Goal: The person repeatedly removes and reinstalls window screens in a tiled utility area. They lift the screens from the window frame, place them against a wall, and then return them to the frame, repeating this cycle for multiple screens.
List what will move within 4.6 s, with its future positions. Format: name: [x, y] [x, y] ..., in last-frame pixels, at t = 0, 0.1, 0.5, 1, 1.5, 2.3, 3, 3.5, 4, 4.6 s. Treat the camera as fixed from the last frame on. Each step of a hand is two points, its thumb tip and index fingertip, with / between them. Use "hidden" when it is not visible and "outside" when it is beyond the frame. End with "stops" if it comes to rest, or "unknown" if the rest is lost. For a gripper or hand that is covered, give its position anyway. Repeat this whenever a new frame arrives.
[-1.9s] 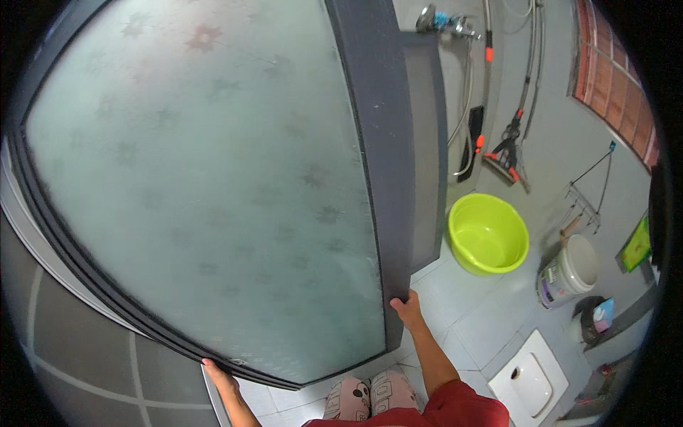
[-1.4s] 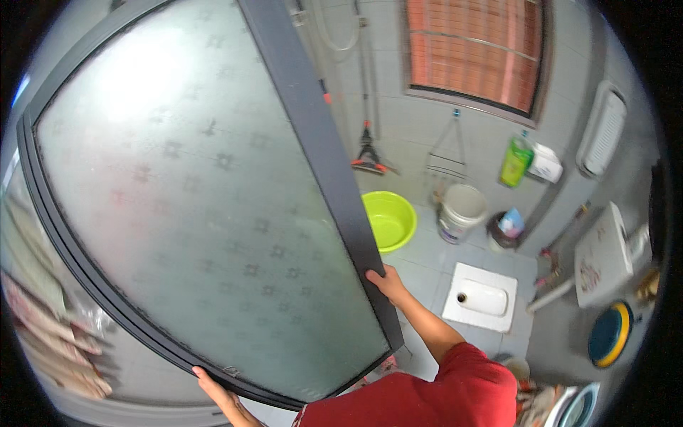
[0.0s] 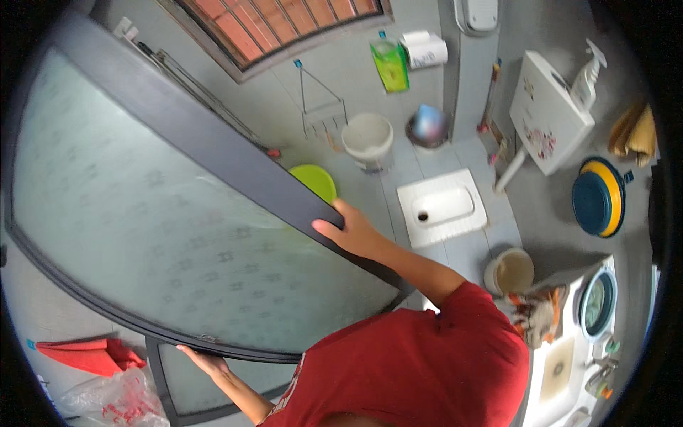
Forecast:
dark-framed frosted glass window panel: [171, 224] [171, 189] [205, 104] [238, 89] [258, 23] outside outside outside outside outside
left hand: [178, 346]/[190, 330] [173, 319]/[187, 305] [172, 218]/[185, 213] [178, 164]/[188, 166] [215, 113]/[227, 115] [221, 31]/[235, 33] [225, 11]/[237, 14] outside outside outside
right hand: [316, 227]/[330, 218] [318, 202]/[330, 194] [323, 139]/[335, 138] [331, 88]/[342, 94] [353, 60]/[360, 62] outside outside outside outside outside

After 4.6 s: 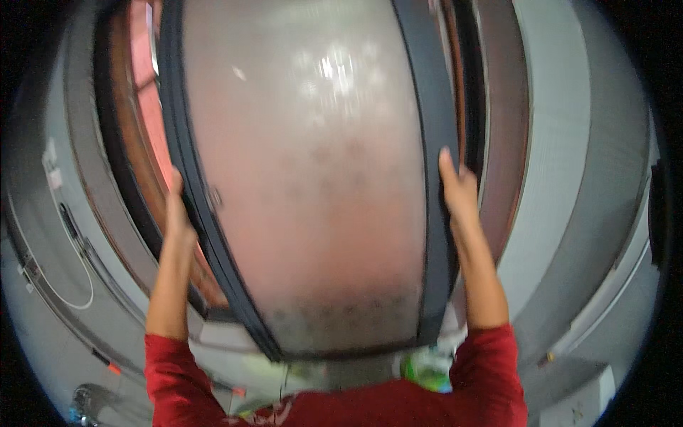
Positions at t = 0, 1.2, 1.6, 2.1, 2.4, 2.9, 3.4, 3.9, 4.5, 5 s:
dark-framed frosted glass window panel: [315, 149] [333, 229] [319, 214] [321, 211] [287, 152] [292, 156] [296, 143] [304, 146] [301, 142] [314, 135]
left hand: [176, 164]/[203, 174] [170, 149]/[202, 159] [160, 151]/[191, 158] [173, 151]/[205, 156] [161, 192]/[193, 196] [155, 203]/[187, 207] [148, 202]/[182, 209] [142, 202]/[176, 209] [143, 196]/[177, 200] [146, 200]/[183, 205]
right hand: [443, 153]/[441, 165] [489, 125]/[480, 133] [476, 128]/[469, 138] [483, 132]/[478, 140] [455, 152]/[451, 161] [461, 182]/[448, 187] [477, 177]/[459, 184] [482, 184]/[461, 191] [483, 183]/[462, 191] [515, 190]/[491, 196]

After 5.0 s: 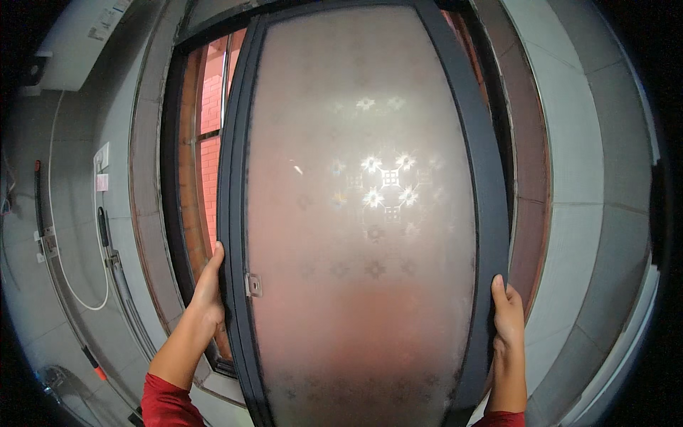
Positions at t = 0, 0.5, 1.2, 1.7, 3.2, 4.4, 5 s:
dark-framed frosted glass window panel: [361, 230] [357, 230] [375, 279] [371, 278] [357, 320] [362, 295] [379, 283]
left hand: [219, 240]/[244, 255] [217, 240]/[240, 255] [230, 223]/[253, 234] [238, 211]/[265, 222] [237, 218]/[254, 229] [277, 289]/[283, 286] [294, 292]/[300, 292]
right hand: [499, 275]/[483, 282] [490, 277]/[476, 282] [500, 258]/[488, 263] [492, 244]/[485, 249] [468, 238]/[461, 241] [515, 382]/[511, 384] [507, 396]/[504, 399]

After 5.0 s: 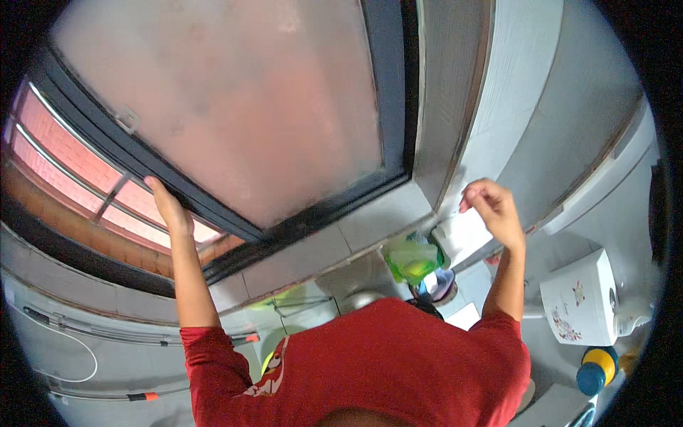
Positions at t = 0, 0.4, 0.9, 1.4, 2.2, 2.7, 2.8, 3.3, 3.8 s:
dark-framed frosted glass window panel: [251, 91] [248, 70] [295, 71] [295, 71] [295, 71] [295, 71] [295, 71] hidden hidden
left hand: [148, 177]/[163, 166] [156, 170]/[169, 162] [226, 285]/[241, 283] [351, 408]/[344, 399] outside outside outside outside unknown
right hand: [469, 195]/[466, 197] [436, 194]/[434, 199] [394, 226]/[392, 224] [370, 355]/[367, 343] outside outside outside outside outside

